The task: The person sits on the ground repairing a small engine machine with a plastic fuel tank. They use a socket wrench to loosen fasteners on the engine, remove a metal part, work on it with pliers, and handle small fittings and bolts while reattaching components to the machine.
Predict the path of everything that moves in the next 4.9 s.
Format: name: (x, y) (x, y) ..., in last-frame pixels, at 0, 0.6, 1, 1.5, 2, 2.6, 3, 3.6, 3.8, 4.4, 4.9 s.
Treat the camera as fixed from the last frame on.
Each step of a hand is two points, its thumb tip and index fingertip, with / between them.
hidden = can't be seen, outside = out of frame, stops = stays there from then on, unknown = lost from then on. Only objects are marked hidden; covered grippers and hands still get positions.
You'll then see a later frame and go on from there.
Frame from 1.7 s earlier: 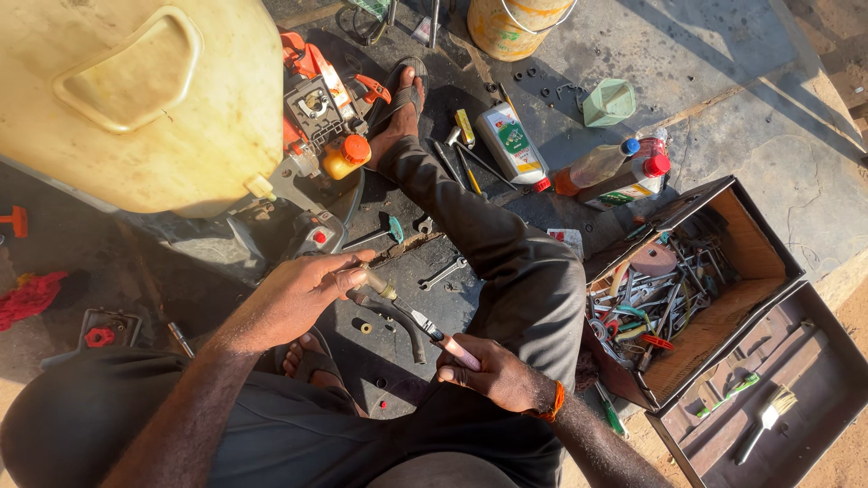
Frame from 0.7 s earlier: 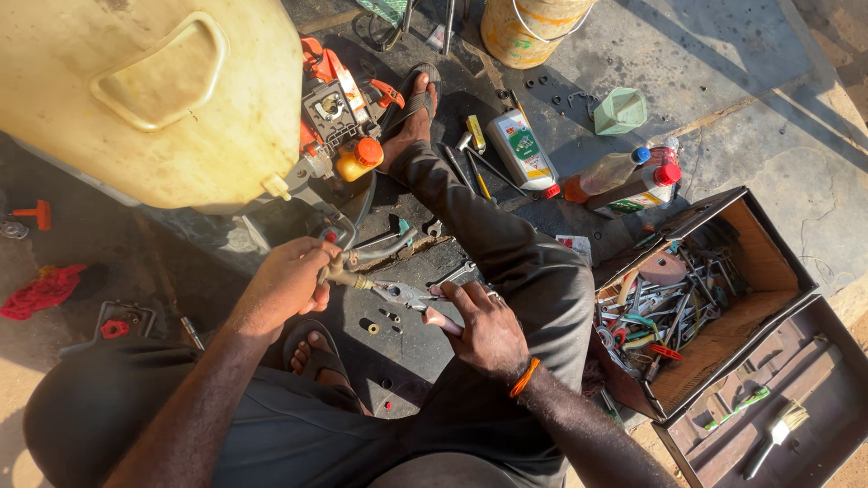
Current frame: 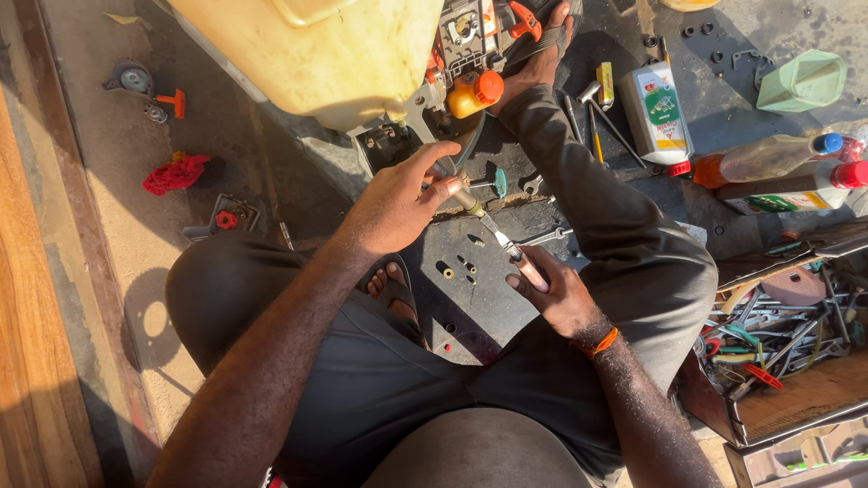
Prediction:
pliers with pink handles: (518, 258) (523, 255) (531, 267) (524, 254) (514, 256) (527, 249) (522, 248) (496, 260) (500, 261) (532, 236) (530, 244)
brass pump fitting with grey hose: (456, 190) (453, 201) (465, 212) (457, 198) (455, 198) (438, 159) (443, 161) (441, 160) (443, 163) (437, 196) (445, 176)
small metal valve insert: hidden hidden hidden hidden hidden (497, 203) (484, 200) (453, 240) (466, 239) stops
left hand: (456, 184)/(452, 153) (452, 207)/(453, 169) (465, 195)/(449, 194) (463, 178)/(439, 189) (474, 200)/(443, 196) (444, 161)/(433, 186) (449, 155)/(447, 166) (453, 143)/(452, 161) (455, 146)/(451, 167) (405, 121)/(430, 191) (433, 118)/(459, 154)
right hand: (507, 280)/(515, 255) (511, 275)/(526, 242) (511, 279)/(521, 244) (518, 267)/(536, 235) (513, 274)/(531, 243) (521, 283)/(525, 265) (521, 277)/(527, 264) (512, 282)/(521, 265) (516, 287)/(519, 261) (522, 255)/(540, 229) (527, 245)/(550, 233)

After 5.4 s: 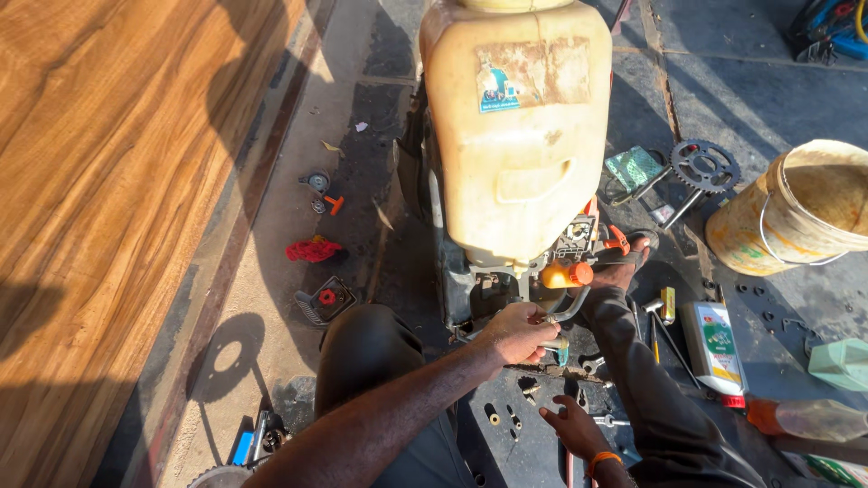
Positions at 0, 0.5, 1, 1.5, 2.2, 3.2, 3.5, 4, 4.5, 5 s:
brass pump fitting with grey hose: (545, 325) (535, 279) (493, 224) (318, 306) (237, 479) (236, 480) (193, 422) (478, 281) (581, 368) (585, 397)
left hand: (555, 327)/(549, 332) (544, 287)/(548, 282) (455, 200)/(494, 227) (313, 310)/(293, 288) (232, 482)/(209, 449) outside/(196, 484) (179, 420)/(162, 407) (489, 277)/(502, 241) (587, 382)/(588, 351) (584, 410)/(585, 385)
right hand: (536, 406)/(553, 398) (533, 402)/(548, 395) (536, 406)/(550, 401) (556, 419)/(562, 405) (570, 408)/(574, 411) (574, 416)/(573, 411) (544, 423)/(556, 407) (543, 413)/(552, 403) (612, 397)/(549, 374) (611, 431)/(576, 434)

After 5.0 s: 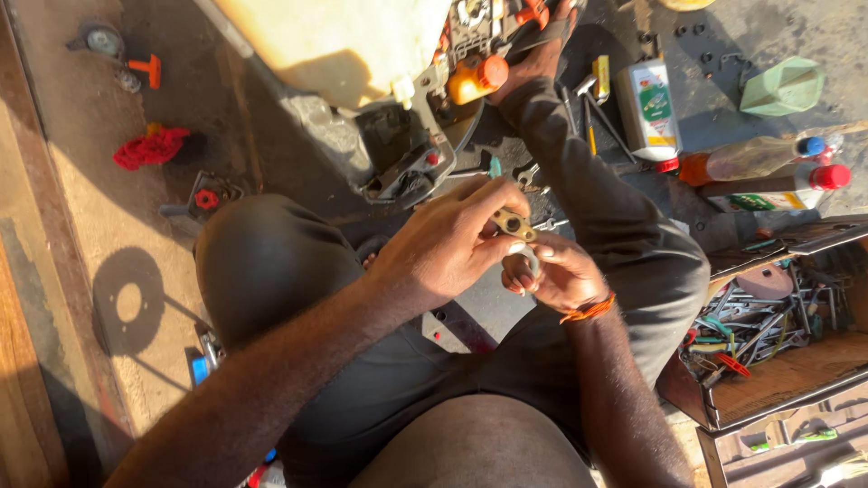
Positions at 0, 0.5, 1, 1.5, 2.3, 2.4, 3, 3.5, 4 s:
brass pump fitting with grey hose: (514, 230) (457, 181) (397, 134) (400, 149) (420, 138) (418, 141) (420, 164) (503, 222) (506, 224)
left hand: (515, 243)/(511, 218) (490, 196)/(461, 153) (453, 108)/(421, 79) (451, 128)/(425, 97) (453, 135)/(439, 113) (449, 140)/(431, 124) (456, 164)/(435, 140) (493, 237)/(513, 193) (499, 240)/(510, 201)
right hand: (550, 243)/(517, 256) (488, 216)/(494, 214) (472, 232)/(466, 214) (475, 232)/(463, 208) (465, 242)/(453, 208) (466, 240)/(452, 202) (480, 206)/(468, 200) (518, 222)/(495, 223) (507, 230)/(483, 232)

